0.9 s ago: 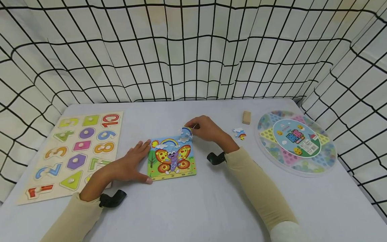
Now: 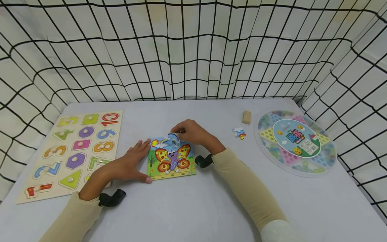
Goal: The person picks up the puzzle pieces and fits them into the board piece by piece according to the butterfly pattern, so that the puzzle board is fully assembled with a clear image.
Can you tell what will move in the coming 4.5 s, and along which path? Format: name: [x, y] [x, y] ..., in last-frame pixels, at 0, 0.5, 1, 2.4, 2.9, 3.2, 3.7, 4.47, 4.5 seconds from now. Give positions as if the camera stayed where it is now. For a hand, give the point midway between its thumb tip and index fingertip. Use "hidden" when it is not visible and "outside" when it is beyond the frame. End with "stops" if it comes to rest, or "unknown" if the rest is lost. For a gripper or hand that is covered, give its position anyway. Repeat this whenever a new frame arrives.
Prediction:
right hand: [167, 134] [164, 138] [163, 141] [167, 136] [180, 130] [191, 128] [212, 125] [229, 131] [229, 131]

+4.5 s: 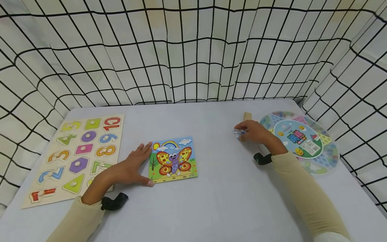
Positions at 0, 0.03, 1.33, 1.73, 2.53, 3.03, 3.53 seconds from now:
cloud and wing puzzle piece: [240, 134] [240, 134] [236, 135] [224, 136] [206, 138] [198, 141] [189, 142]
right hand: [230, 132] [229, 133] [228, 128] [216, 128] [198, 131] [189, 134] [181, 136]

